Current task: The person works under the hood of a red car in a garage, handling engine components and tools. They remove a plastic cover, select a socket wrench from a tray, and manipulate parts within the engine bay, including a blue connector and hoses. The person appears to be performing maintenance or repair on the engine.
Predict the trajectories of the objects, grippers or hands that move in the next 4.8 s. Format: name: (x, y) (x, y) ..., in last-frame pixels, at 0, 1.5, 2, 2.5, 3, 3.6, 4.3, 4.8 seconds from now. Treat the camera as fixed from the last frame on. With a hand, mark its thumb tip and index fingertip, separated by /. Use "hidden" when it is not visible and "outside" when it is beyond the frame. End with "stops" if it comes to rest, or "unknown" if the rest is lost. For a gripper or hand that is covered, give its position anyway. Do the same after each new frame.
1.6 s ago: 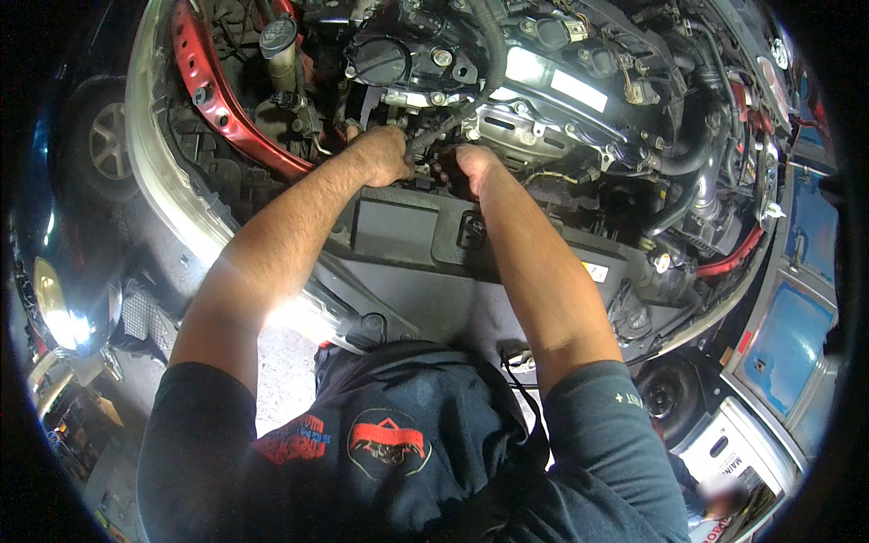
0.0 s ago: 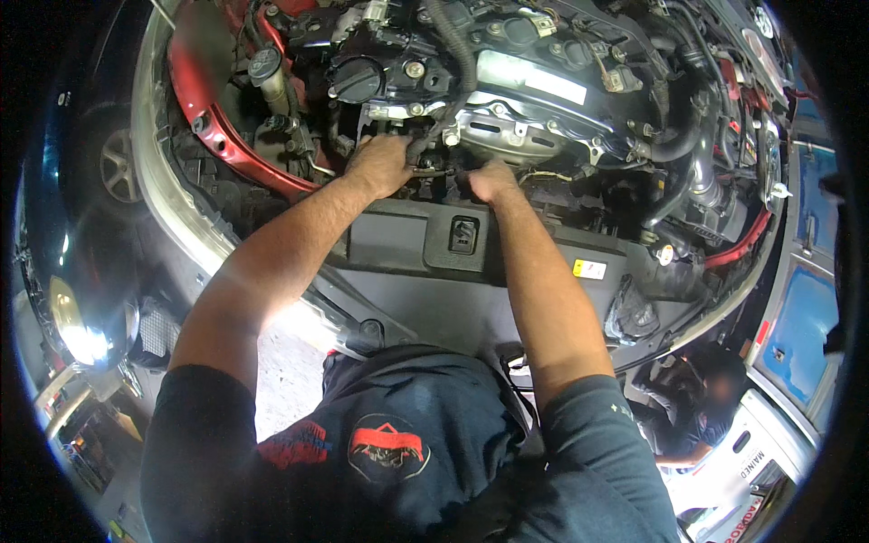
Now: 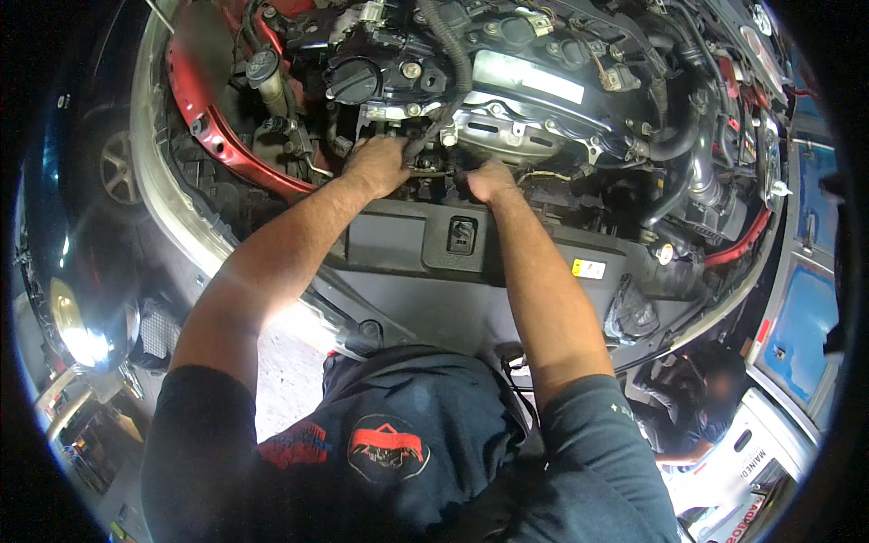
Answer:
left hand: (407, 172)/(397, 157) (406, 158)/(385, 151) (400, 158)/(392, 151) (404, 158)/(393, 149) (392, 156)/(392, 150) stops
right hand: (464, 174)/(479, 177) (449, 171)/(461, 166) (455, 166)/(459, 167) (444, 163)/(446, 169) (443, 161)/(444, 167) (448, 170)/(454, 172) (436, 170)/(443, 173) (432, 171)/(437, 174)

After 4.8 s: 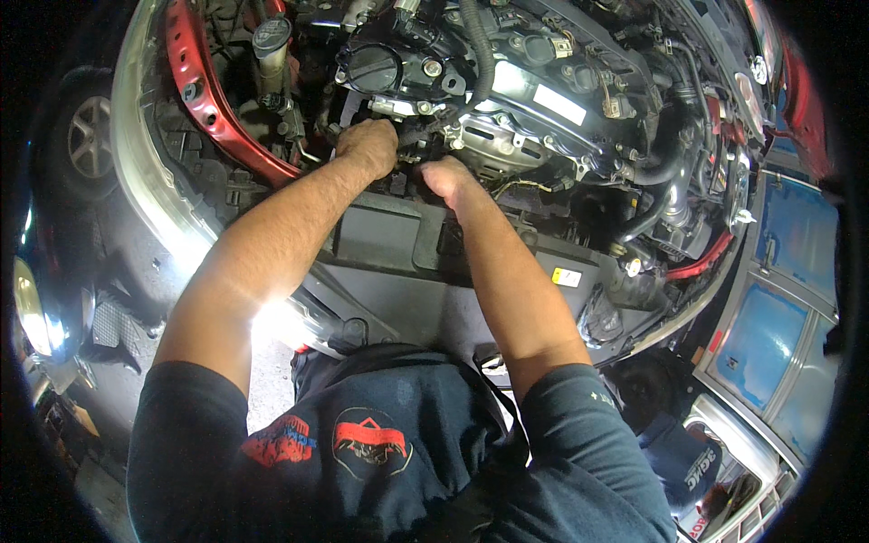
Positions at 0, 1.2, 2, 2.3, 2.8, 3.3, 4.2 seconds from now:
metal socket wrench: hidden hidden hidden hidden hidden (711, 161) (434, 162)
left hand: (377, 152)/(378, 149) (381, 160)/(364, 144) (365, 152)/(351, 137) (339, 155)/(321, 134) (329, 164)/(308, 141) (347, 160)/(326, 137) (397, 163)/(377, 147)
right hand: (417, 173)/(419, 176) (404, 160)/(402, 164) (696, 206)/(690, 199) (728, 201)/(726, 204) (727, 193)/(726, 195) (714, 192)/(718, 174) (450, 169)/(444, 160)

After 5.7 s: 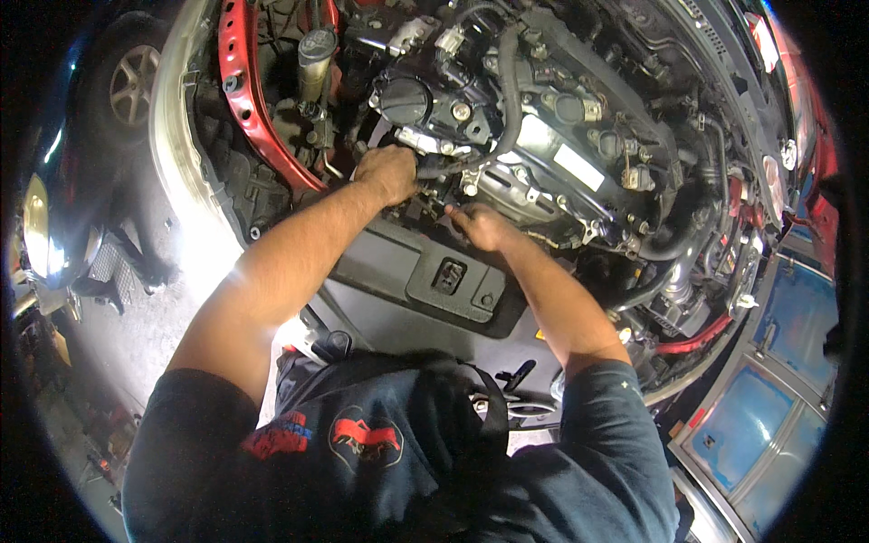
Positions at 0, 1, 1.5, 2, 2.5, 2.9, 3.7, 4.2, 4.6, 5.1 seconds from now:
metal socket wrench: (437, 204) (439, 200) (597, 278) hidden hidden hidden hidden hidden hidden hidden
left hand: (417, 190)/(398, 176) (414, 189)/(397, 175) (392, 187)/(384, 160) (379, 189)/(380, 145) (382, 193)/(378, 163) (392, 193)/(384, 176) (382, 194)/(391, 186) stops
right hand: (444, 207)/(455, 216) (445, 205)/(462, 216) (602, 301)/(602, 292) (721, 310)/(722, 313) (746, 293)/(751, 288) (530, 278)/(529, 262) (433, 236)/(432, 234) (422, 231)/(428, 238) (428, 216)/(425, 218) (423, 214)/(422, 229)

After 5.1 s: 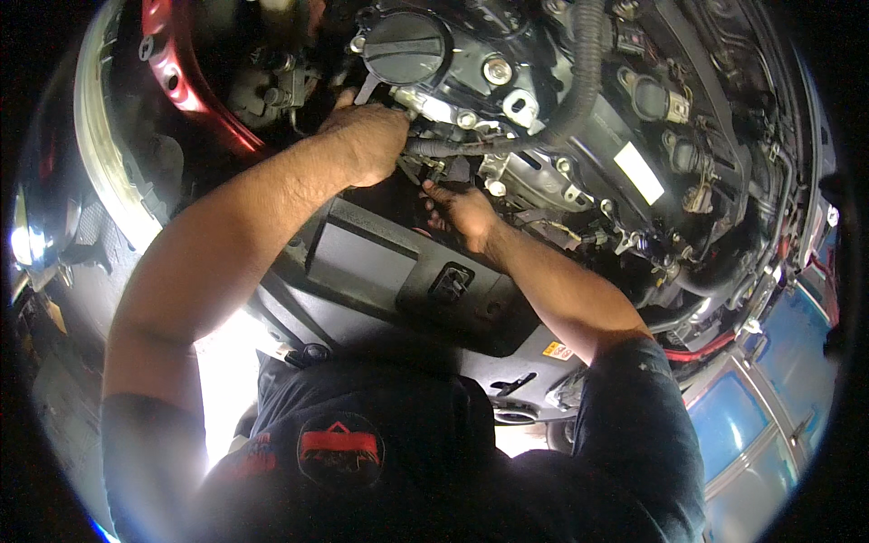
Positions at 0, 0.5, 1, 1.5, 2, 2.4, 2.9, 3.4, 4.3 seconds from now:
left hand: (367, 156)/(386, 140) (381, 165)/(373, 142) (443, 176)/(439, 156) (443, 157)/(423, 135) (418, 161)/(416, 144) (416, 209)/(397, 191) (414, 214)/(387, 211) (389, 201)/(378, 190) (385, 190)/(380, 181)
right hand: (424, 181)/(422, 198) (421, 186)/(436, 186) (430, 194)/(451, 170) (433, 192)/(443, 174) (424, 185)/(435, 175) (417, 168)/(412, 183) (403, 199)/(419, 207) (407, 183)/(407, 201) (412, 193)/(410, 199)

